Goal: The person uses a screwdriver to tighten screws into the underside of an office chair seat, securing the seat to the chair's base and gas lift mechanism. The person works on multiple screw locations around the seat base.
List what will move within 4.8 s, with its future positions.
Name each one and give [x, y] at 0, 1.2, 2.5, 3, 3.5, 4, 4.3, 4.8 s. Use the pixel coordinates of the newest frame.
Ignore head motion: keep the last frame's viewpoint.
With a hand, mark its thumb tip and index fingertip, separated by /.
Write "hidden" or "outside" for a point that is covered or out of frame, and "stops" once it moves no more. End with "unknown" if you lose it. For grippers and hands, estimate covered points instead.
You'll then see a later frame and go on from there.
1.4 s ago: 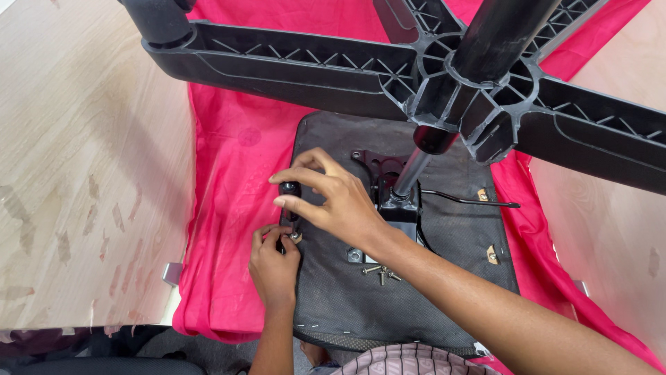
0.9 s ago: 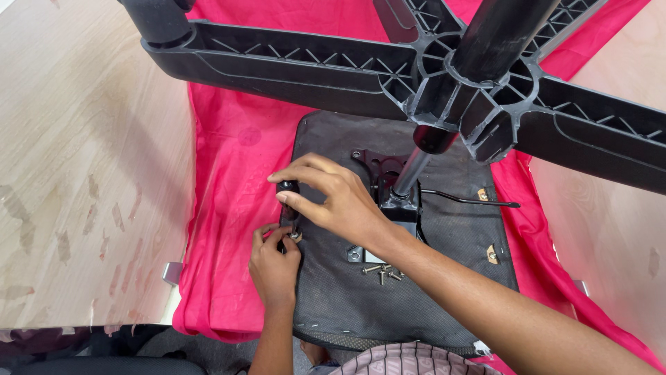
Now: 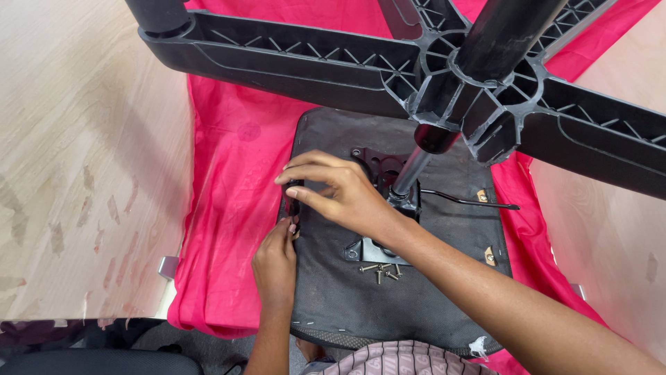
left hand: [290, 228]/[287, 219] [301, 230]/[287, 220] [310, 234]/[279, 214] [311, 234]/[280, 215] [310, 233]/[279, 214] [311, 233]/[283, 217] [300, 228]/[287, 212] [293, 226]/[285, 220]
right hand: [291, 191]/[277, 180] [297, 186]/[279, 165] [292, 190]/[274, 159] [292, 189]/[281, 158] [283, 202]/[268, 171] [282, 190]/[263, 172] [285, 185]/[290, 153] [296, 186]/[278, 158]

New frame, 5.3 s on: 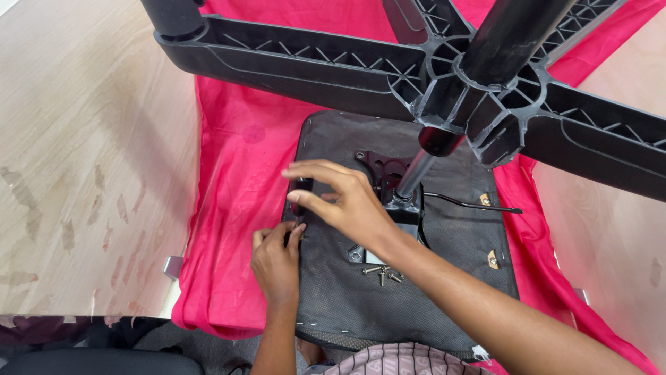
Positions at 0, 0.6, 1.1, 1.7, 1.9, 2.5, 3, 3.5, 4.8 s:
black and red handled screwdriver: [301, 194] [302, 190] [302, 184] [299, 191] [299, 191] [317, 175] [331, 177] [332, 178] [312, 189]
small silver screw: hidden hidden [297, 221] [295, 234] [294, 233] [302, 234] [300, 232] hidden [299, 232]
right hand: [295, 199]/[288, 175] [298, 192]/[289, 161] [300, 183]/[299, 158] [292, 185]/[287, 168] [296, 188]/[284, 165] [309, 172]/[308, 144] [326, 173]/[326, 146] [326, 173]/[326, 148] [301, 191]/[307, 164]

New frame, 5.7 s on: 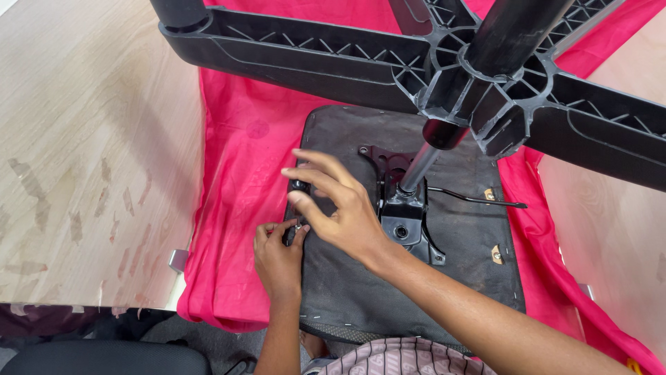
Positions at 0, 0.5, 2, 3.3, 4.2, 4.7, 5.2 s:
black and red handled screwdriver: [300, 198] [298, 196] [302, 190] [307, 188] stops
right hand: [292, 199]/[286, 172] [288, 197]/[288, 175] [291, 188]/[291, 163] [301, 185]/[301, 164] [296, 186]/[295, 163] [298, 182]/[297, 151] [304, 184]/[298, 161]

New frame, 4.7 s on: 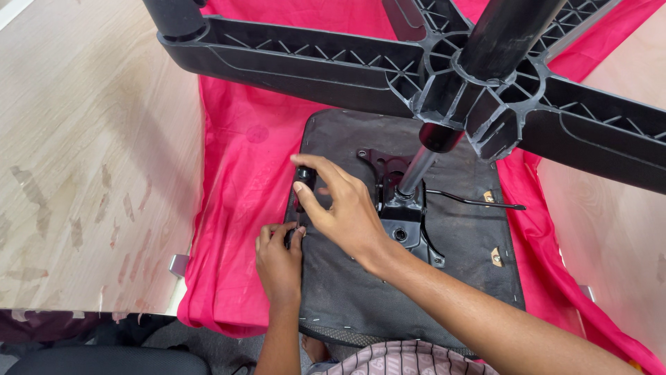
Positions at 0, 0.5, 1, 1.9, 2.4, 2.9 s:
right hand: [295, 186]/[294, 156] [301, 188]/[296, 165] [292, 201]/[289, 173] [291, 194]/[286, 169] [290, 190]/[288, 158] [292, 190]/[284, 159]

